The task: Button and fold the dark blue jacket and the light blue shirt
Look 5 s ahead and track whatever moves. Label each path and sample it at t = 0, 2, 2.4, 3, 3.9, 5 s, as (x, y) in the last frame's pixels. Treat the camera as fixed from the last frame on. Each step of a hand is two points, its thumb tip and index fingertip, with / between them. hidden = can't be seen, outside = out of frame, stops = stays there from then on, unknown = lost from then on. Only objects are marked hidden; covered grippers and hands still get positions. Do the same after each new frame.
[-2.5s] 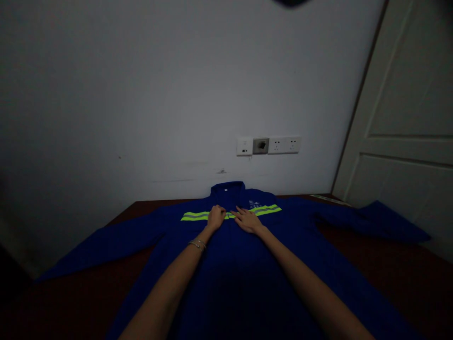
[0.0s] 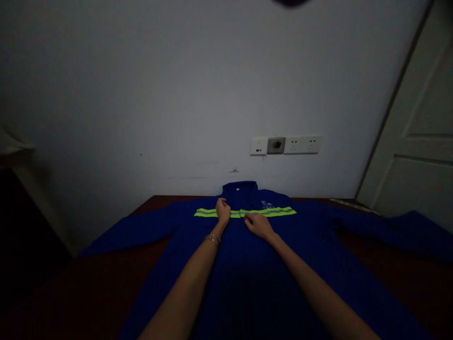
dark blue jacket with reflective stripe: (242, 260) (242, 264) (242, 263) (235, 271) (237, 283) (239, 274)
left hand: (224, 206)/(226, 200) (89, 253)/(83, 256) (83, 238)/(78, 242) (118, 178)/(121, 180) (207, 208)/(208, 210) (191, 214)/(193, 221)
right hand: (247, 218)/(244, 219) (246, 222)/(246, 224) (246, 221)/(246, 224) (237, 209)/(234, 211) unknown

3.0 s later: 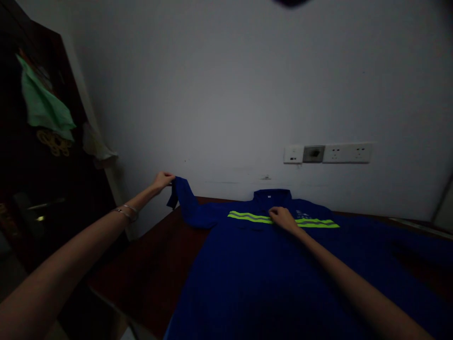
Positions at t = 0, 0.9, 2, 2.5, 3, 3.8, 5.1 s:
dark blue jacket with reflective stripe: (270, 267) (276, 271) (276, 270) (276, 270) (278, 273) (281, 276) (286, 276)
left hand: (175, 177)/(176, 179) (246, 206)/(246, 208) (228, 212)/(229, 219) (226, 209)/(225, 205) unknown

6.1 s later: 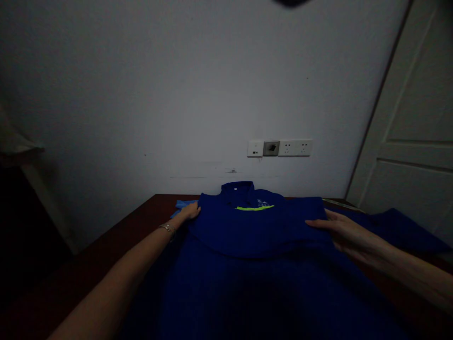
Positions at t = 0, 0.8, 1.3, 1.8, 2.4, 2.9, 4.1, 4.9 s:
dark blue jacket with reflective stripe: (244, 258) (243, 259) (242, 258) (242, 259) (241, 259) (244, 252) (244, 252) (242, 245)
left hand: (201, 207)/(198, 207) (183, 229)/(188, 229) (180, 231)/(186, 230) (178, 233)/(186, 230) (175, 233)/(185, 228) (191, 219)/(191, 219) (297, 220)/(299, 220) (297, 220)/(299, 221)
right hand: (303, 223)/(299, 211) (314, 248)/(311, 229) (320, 258)/(335, 254) (321, 270)/(332, 259) (320, 283)/(340, 275) (341, 279)/(347, 278) (429, 235)/(413, 228) (382, 226)/(382, 224)

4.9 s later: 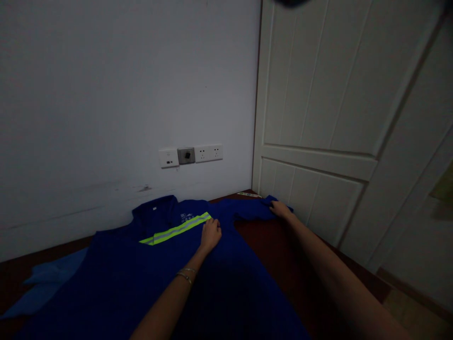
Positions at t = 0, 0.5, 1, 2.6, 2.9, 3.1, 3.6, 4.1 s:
dark blue jacket with reflective stripe: (170, 279) (171, 278) (161, 285) hidden (172, 295) (172, 295) (172, 289) (173, 289)
left hand: (217, 228)/(219, 227) (217, 228)/(219, 227) (204, 221)/(209, 219) outside outside outside outside outside
right hand: (270, 208)/(270, 206) (277, 193)/(275, 197) (276, 144)/(276, 147) unknown

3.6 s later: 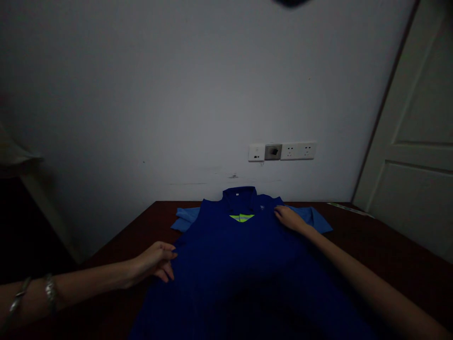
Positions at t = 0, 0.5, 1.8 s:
left hand: (181, 255)/(177, 261) (175, 253)/(171, 258) (183, 292)/(172, 293)
right hand: (275, 212)/(273, 210) (274, 216)/(274, 210) (291, 221)/(292, 215)

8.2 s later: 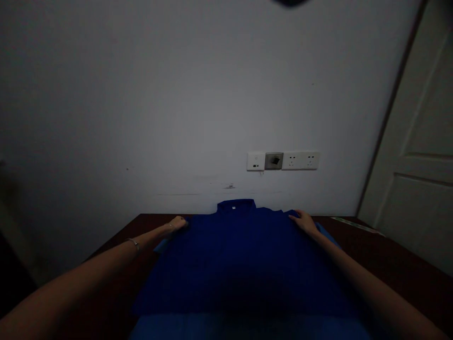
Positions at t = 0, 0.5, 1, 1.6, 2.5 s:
left hand: (189, 226)/(187, 228) (185, 212)/(184, 211) (188, 217)/(186, 217) (173, 240)/(162, 253) (151, 285)/(131, 296)
right hand: (290, 215)/(288, 212) (288, 208)/(290, 205) (285, 212)/(292, 211) (336, 250)/(338, 257) (360, 281)/(359, 287)

